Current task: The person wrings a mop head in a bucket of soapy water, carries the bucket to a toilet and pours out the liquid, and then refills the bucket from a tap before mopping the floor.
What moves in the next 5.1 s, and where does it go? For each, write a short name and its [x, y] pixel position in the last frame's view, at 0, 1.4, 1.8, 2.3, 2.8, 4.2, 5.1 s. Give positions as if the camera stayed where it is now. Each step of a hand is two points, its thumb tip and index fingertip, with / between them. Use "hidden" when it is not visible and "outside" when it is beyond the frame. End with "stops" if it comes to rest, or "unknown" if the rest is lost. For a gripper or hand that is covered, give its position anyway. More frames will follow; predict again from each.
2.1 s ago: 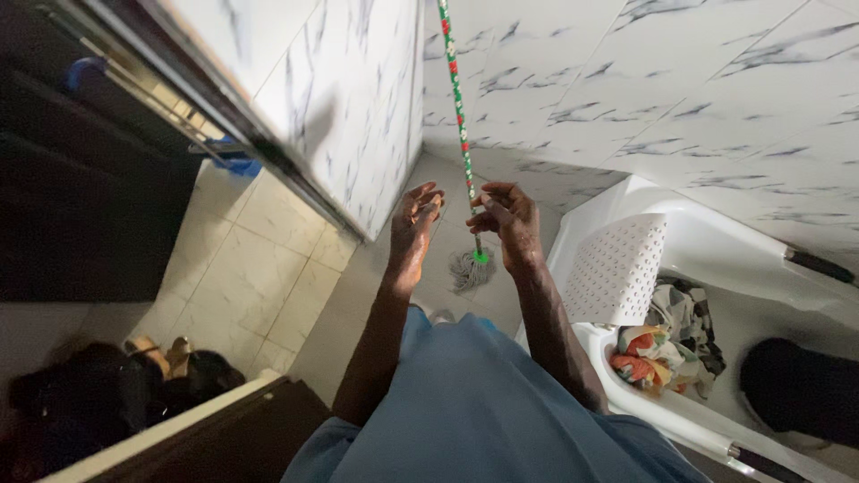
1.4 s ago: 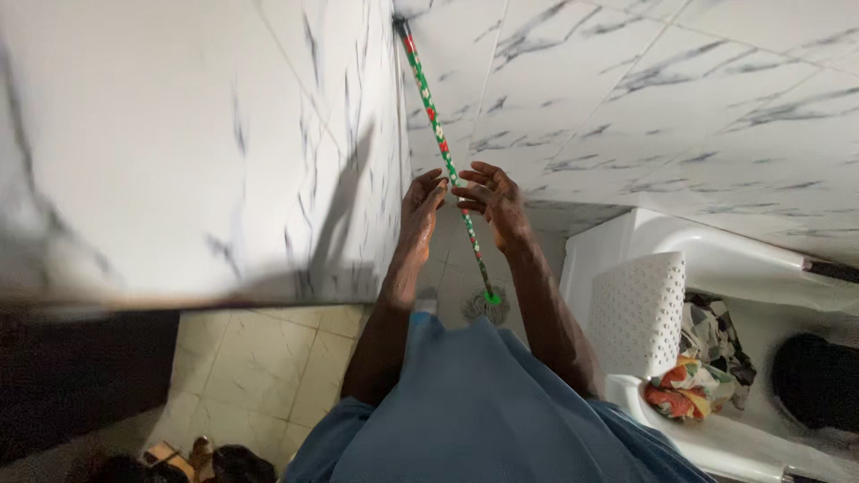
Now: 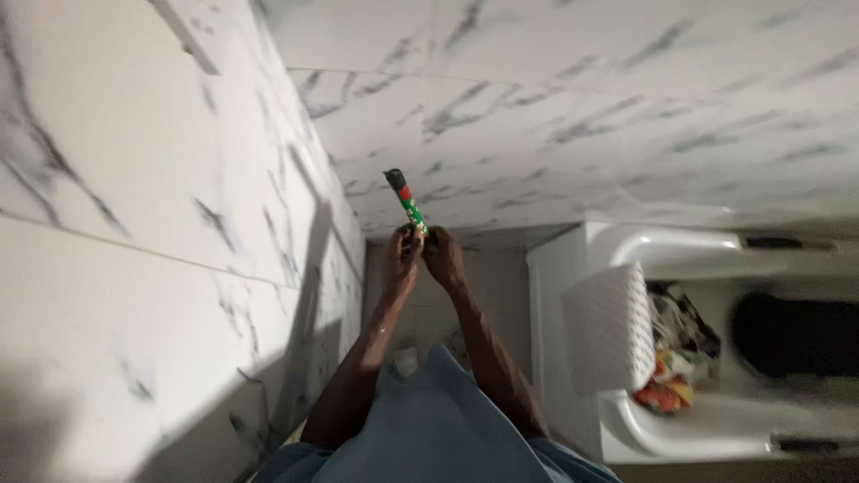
string mop with green floral handle: [419, 225] outside outside outside outside outside outside
left hand: [419, 235]/[418, 224] outside outside outside outside outside outside
right hand: [422, 240]/[426, 234] [591, 444]/[592, 442] outside outside outside outside outside

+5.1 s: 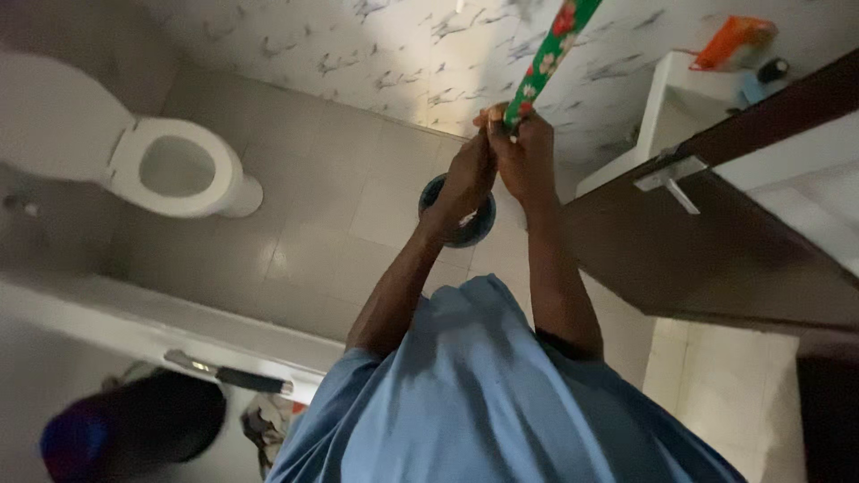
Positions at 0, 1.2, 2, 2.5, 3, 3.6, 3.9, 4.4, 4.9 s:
string mop with green floral handle: [514, 118] [505, 142] [509, 122] [498, 118] [508, 132] [496, 161] [486, 177] [505, 186] [485, 221]
left hand: [495, 154]/[492, 122] [497, 168]/[491, 167] [495, 153]/[487, 154] [476, 147]/[473, 145] [477, 153]/[480, 149] [471, 172]/[472, 167] [465, 184]/[467, 178] [472, 181]/[485, 173] [469, 193]/[458, 188]
right hand: [491, 114]/[486, 118] [481, 141]/[484, 145] [488, 110]/[492, 118] [479, 101]/[479, 109] [481, 109]/[479, 116] [475, 130]/[470, 135] [472, 145]/[466, 149] [490, 150]/[485, 155] [478, 183]/[482, 191]

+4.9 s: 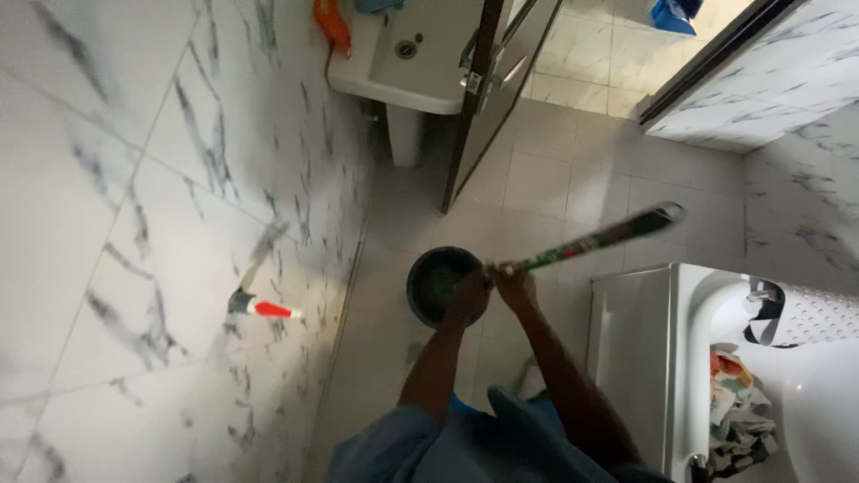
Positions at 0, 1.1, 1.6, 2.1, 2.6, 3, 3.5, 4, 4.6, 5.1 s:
string mop with green floral handle: [530, 263] [535, 320] [506, 322] [501, 302] [510, 317] [512, 315] [513, 319] [516, 322] [498, 296] [514, 320]
left hand: [491, 281]/[485, 294] [474, 304]/[471, 299] [455, 313]/[449, 308] [446, 303]/[444, 299] [437, 298]/[435, 296] [433, 296]/[433, 295] stops
right hand: [490, 273]/[496, 268] [476, 302]/[481, 295] [459, 313]/[461, 306] [465, 290]/[466, 291] [461, 292]/[466, 295] [460, 295]/[465, 296] [460, 296]/[463, 296] [459, 296]/[461, 296] [461, 289]/[462, 284] [457, 294]/[458, 292]

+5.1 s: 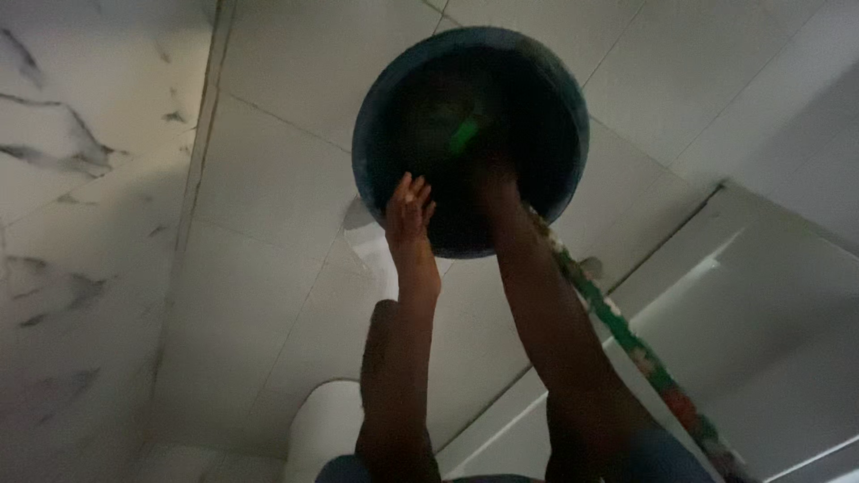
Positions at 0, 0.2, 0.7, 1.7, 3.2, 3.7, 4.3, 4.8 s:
string mop with green floral handle: [570, 268] [575, 266] [509, 269] [500, 306] [514, 309] [512, 300] [509, 318] [514, 319]
left hand: [410, 198]/[408, 174] [418, 198]/[417, 180] [429, 183]/[490, 165] [483, 228]/[502, 210] [522, 223]/[514, 214] [512, 216]/[503, 212] [507, 230]/[499, 224] [511, 230]/[501, 223]
right hand: [475, 158]/[479, 148] [474, 162]/[479, 145] [503, 289]/[507, 284] [501, 97]/[458, 114] [450, 110]/[468, 124] [457, 132]/[470, 136] [447, 153]/[459, 162] [456, 151]/[467, 160]

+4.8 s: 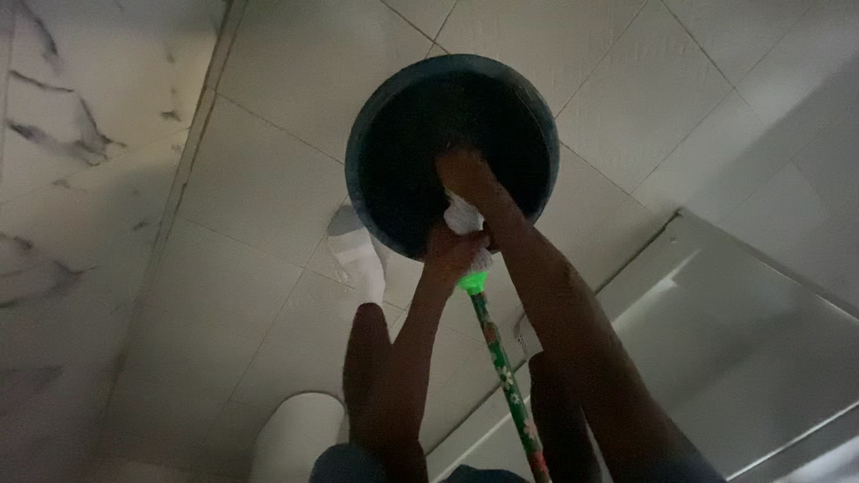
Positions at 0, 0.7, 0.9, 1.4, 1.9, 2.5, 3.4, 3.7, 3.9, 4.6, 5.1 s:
string mop with green floral handle: [487, 325] [490, 313] [486, 309] [480, 309] [480, 308] [479, 311] [478, 313] [481, 309] [493, 303] [638, 317] [757, 196]
left hand: [486, 240]/[477, 234] [495, 220]/[483, 222] [490, 213]/[479, 222] [483, 212]/[472, 227] [481, 221]/[468, 223] [479, 224]/[473, 219] [479, 228]/[466, 195] [483, 229]/[453, 189] [472, 209]/[442, 186] [463, 215]/[439, 182] [460, 221]/[445, 200]
right hand: [438, 166]/[448, 175] [441, 148]/[450, 160] [437, 152]/[446, 164] [429, 159]/[438, 170] [433, 161]/[441, 173] [440, 162]/[449, 173] [493, 241]/[517, 212] [476, 314]/[480, 281] [492, 317]/[491, 277] [628, 331]/[617, 312] [734, 198]/[729, 199]

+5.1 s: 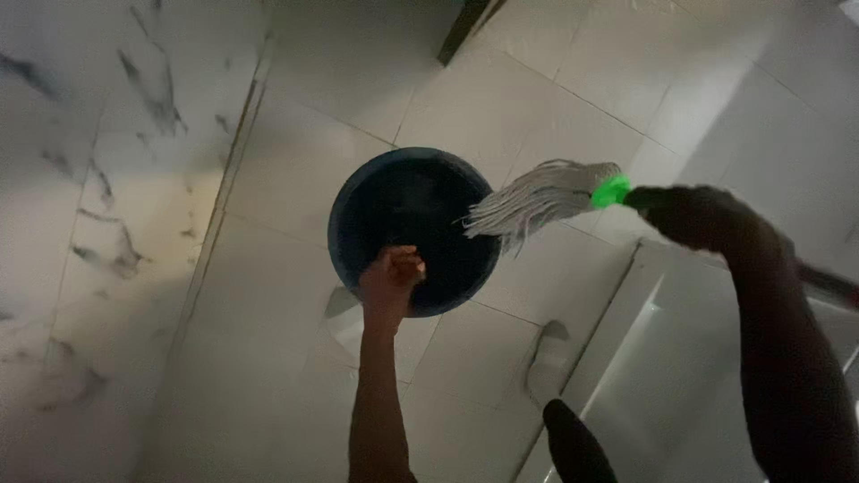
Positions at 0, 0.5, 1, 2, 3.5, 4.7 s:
string mop with green floral handle: [658, 204] [687, 197] [724, 199] outside hidden hidden
left hand: [427, 266]/[414, 251] [424, 264]/[418, 254] [429, 266]/[420, 249] outside outside outside
right hand: [639, 209]/[642, 212] [711, 217]/[725, 214] [694, 217]/[706, 204] [700, 326]/[679, 310] unknown

